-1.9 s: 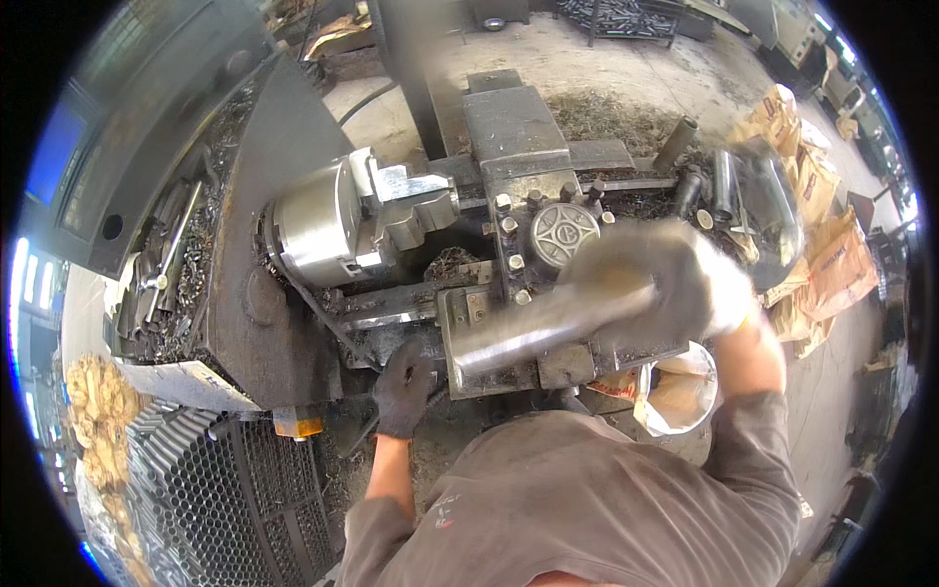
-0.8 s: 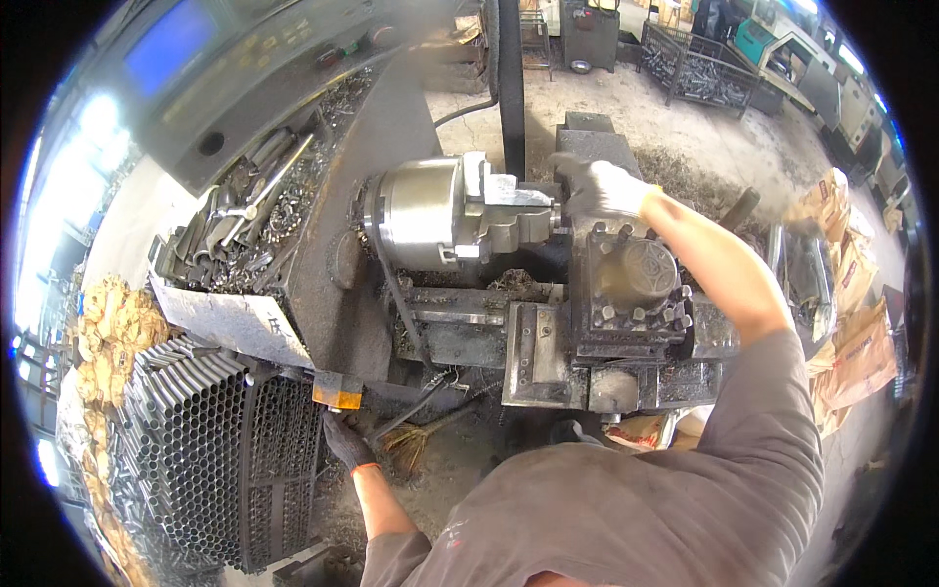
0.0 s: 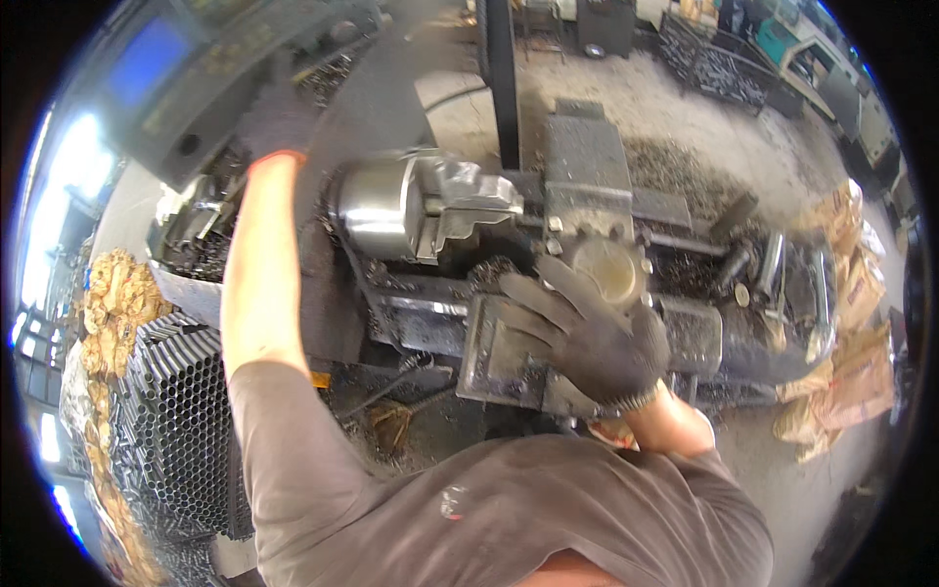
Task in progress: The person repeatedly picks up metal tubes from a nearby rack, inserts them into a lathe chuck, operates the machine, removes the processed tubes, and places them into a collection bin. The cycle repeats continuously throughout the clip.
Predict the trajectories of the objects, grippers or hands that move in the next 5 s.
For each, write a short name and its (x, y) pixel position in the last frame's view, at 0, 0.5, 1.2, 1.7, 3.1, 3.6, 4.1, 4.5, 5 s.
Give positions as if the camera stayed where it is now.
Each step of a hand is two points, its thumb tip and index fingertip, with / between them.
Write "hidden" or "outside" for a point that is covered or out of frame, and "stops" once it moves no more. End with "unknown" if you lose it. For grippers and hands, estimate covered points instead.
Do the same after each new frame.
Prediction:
left hand: (305, 84)/(282, 52) (378, 481)/(316, 455) outside outside outside outside outside outside outside
right hand: (643, 302)/(540, 265) (317, 440)/(283, 420) outside outside outside outside outside outside unknown

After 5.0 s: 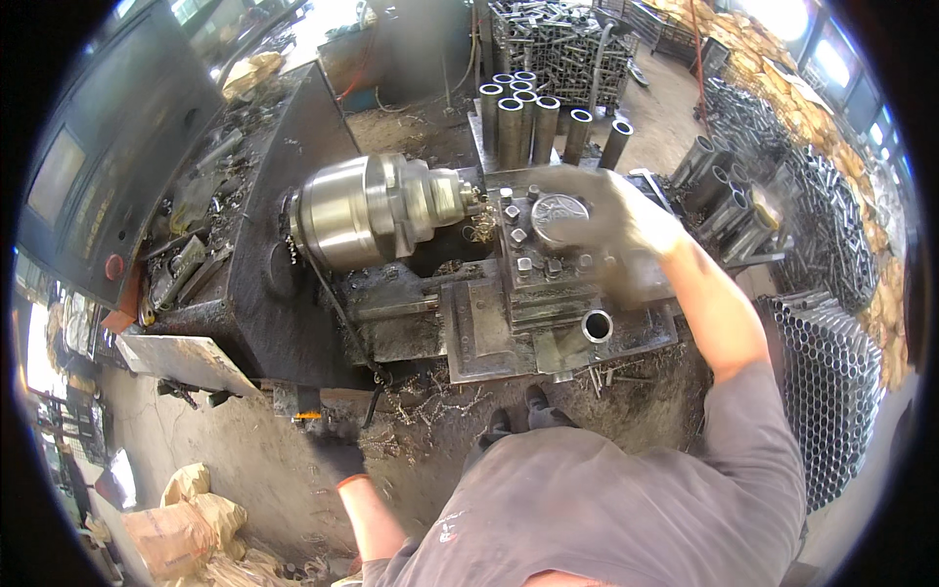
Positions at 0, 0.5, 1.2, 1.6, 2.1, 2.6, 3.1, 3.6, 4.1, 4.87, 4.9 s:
steel tube: hidden hidden (453, 199) (480, 201) (510, 205) hidden hidden hidden hidden hidden hidden
steel tube: (584, 333) (584, 333) (584, 333) (584, 333) (584, 333) (584, 333) (548, 258) (498, 202) (490, 207) hidden hidden
left hand: (307, 427)/(325, 426) (418, 421)/(424, 420) (470, 266)/(458, 225) (483, 195)/(472, 171) (472, 197)/(464, 174) (503, 323)/(496, 286) (488, 321)/(469, 295) (412, 393)/(405, 394) (308, 437)/(319, 440) (293, 437)/(305, 439) (293, 437)/(306, 437)
right hand: (560, 229)/(537, 179) (500, 128)/(494, 136) (478, 217)/(483, 207) (495, 201)/(478, 210) (569, 205)/(546, 212) (622, 209)/(609, 190) (599, 237)/(572, 208) (538, 203)/(534, 192) (527, 214)/(522, 200) (542, 199)/(539, 193) (551, 198)/(549, 194)

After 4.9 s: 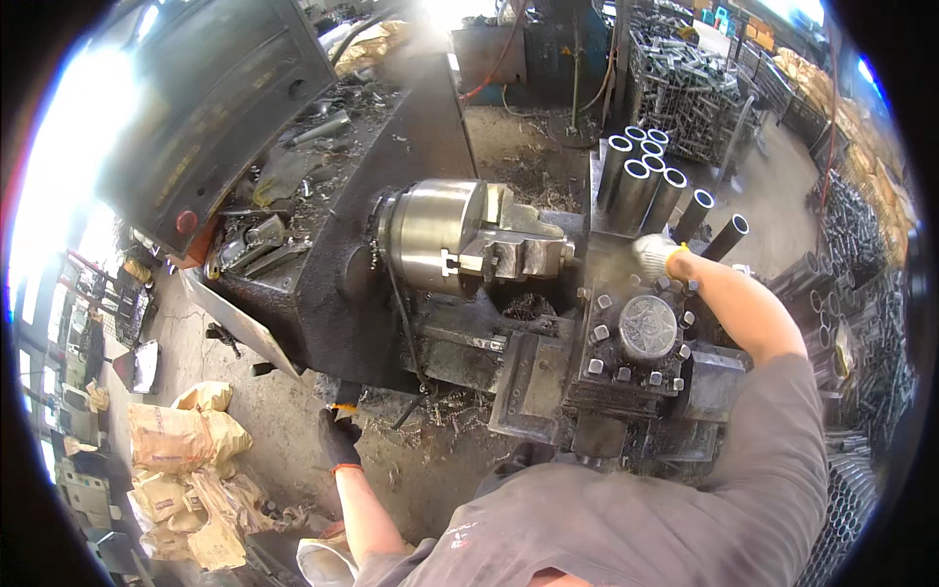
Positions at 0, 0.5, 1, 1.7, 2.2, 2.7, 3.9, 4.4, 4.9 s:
steel tube: hidden (780, 304) (623, 449) (522, 504) outside outside stops
left hand: (323, 410)/(336, 413) (240, 199)/(213, 181) (357, 356)/(346, 341) outside outside outside outside outside unknown
right hand: (649, 273)/(648, 266) (787, 299)/(783, 279) (603, 451)/(616, 424) (522, 503)/(524, 487) outside outside unknown

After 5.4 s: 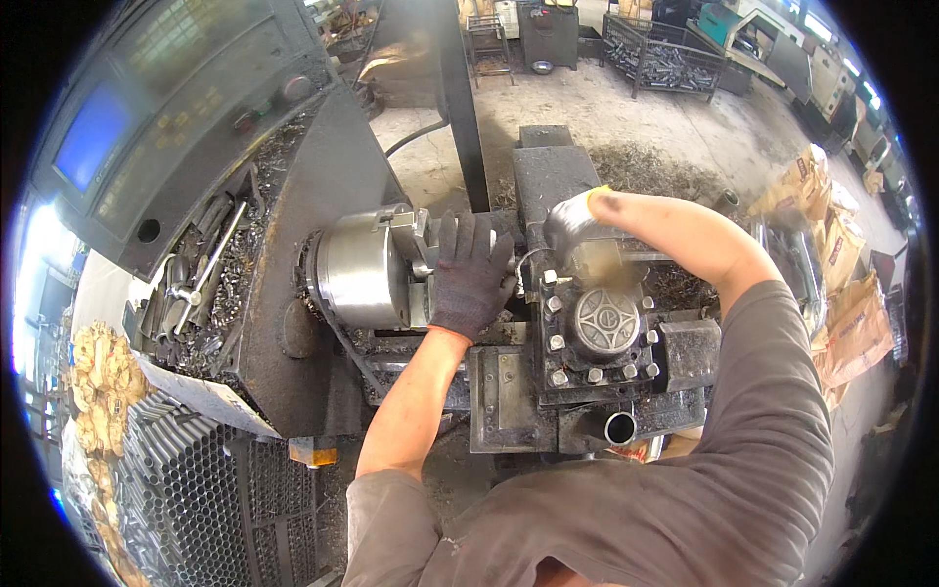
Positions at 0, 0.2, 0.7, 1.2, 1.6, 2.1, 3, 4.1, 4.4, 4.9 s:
steel tube: hidden hidden hidden (533, 252) (748, 394) hidden hidden hidden hidden hidden
steel tube: (609, 427) (609, 427) (609, 427) (609, 427) (609, 427) (606, 425) (544, 247) hidden hidden hidden
left hand: (511, 276)/(506, 239) (508, 278)/(506, 242) (513, 269)/(508, 232) (506, 279)/(506, 242) (509, 290)/(505, 265) (455, 298)/(458, 275) (349, 458)/(354, 447) (311, 454)/(286, 445) (285, 176)/(238, 145) (446, 375)/(438, 357)
right hand: (566, 260)/(562, 257) (607, 215)/(607, 206) (514, 268)/(516, 263) (554, 271)/(557, 261) (736, 412)/(738, 416) (631, 467)/(636, 414) (583, 251)/(586, 239) (669, 386)/(644, 367) (655, 424)/(636, 407) (576, 472)/(552, 460)

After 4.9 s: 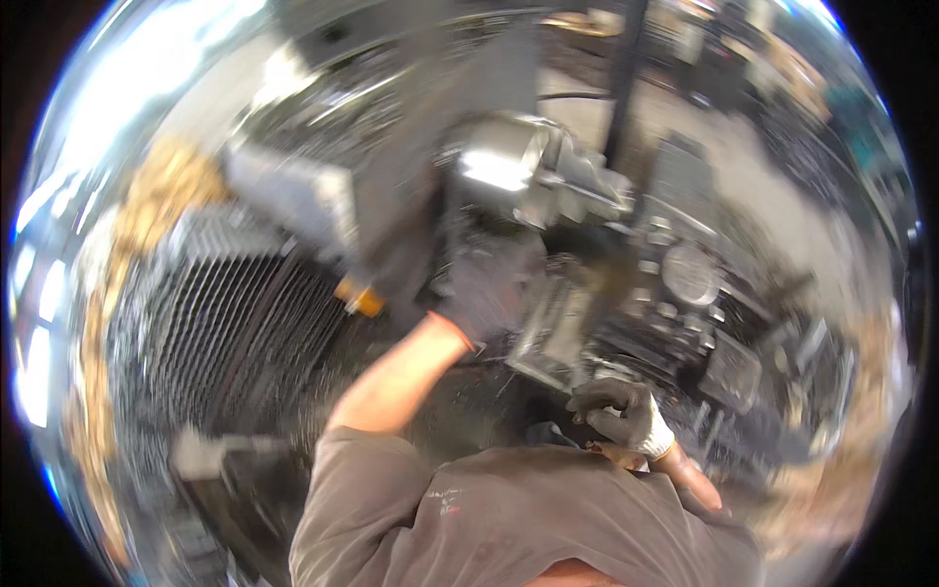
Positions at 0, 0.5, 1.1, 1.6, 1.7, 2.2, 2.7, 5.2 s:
left hand: (528, 275)/(528, 258) (410, 578)/(408, 579) outside outside outside (418, 575)/(429, 575) (300, 531)/(308, 533) outside
right hand: (595, 417)/(580, 396) (450, 441)/(449, 435) (403, 411)/(402, 408) (386, 443)/(386, 438) (387, 433)/(386, 428) (185, 397)/(171, 376) (155, 352)/(159, 348) outside

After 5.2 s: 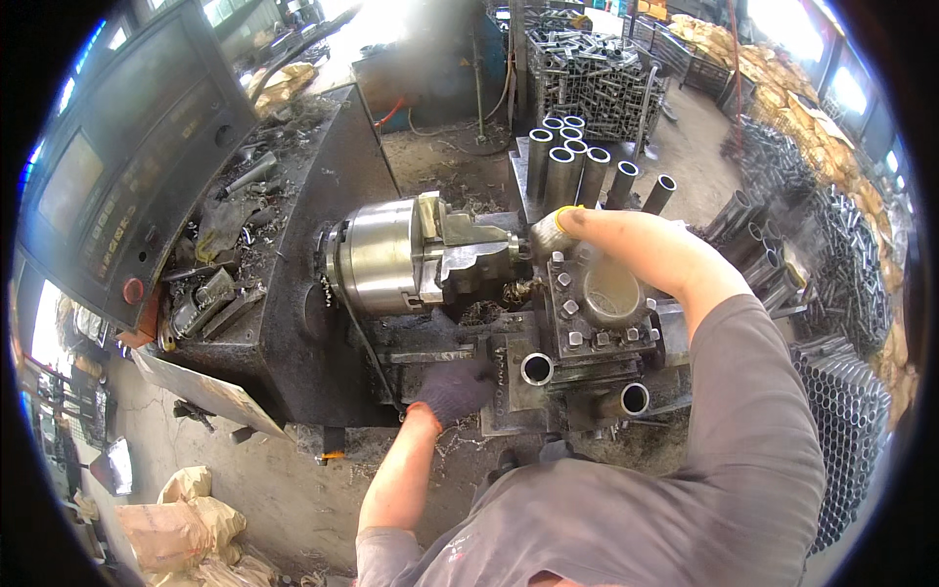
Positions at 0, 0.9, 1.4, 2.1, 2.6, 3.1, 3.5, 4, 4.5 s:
steel tube: hidden (526, 253) (540, 248) (557, 241) (571, 241) (576, 241) stops
steel tube: (534, 373) (534, 373) (534, 373) (534, 373) (534, 373) (521, 373) (558, 215) (535, 251) hidden
left hand: (488, 381)/(487, 366) (518, 243)/(510, 220) (517, 250)/(515, 221) (528, 244)/(521, 231) (528, 250)/(514, 233) (490, 337)/(474, 310) (471, 312)/(452, 311) (319, 467)/(339, 466) (301, 467)/(316, 477)
right hand: (549, 249)/(539, 246) (542, 253)/(526, 266) (533, 258)/(522, 262) (578, 262)/(576, 260) (600, 247)/(594, 239) (510, 365)/(509, 365) (599, 228)/(591, 210) (567, 265)/(558, 250) (495, 264)/(472, 235)

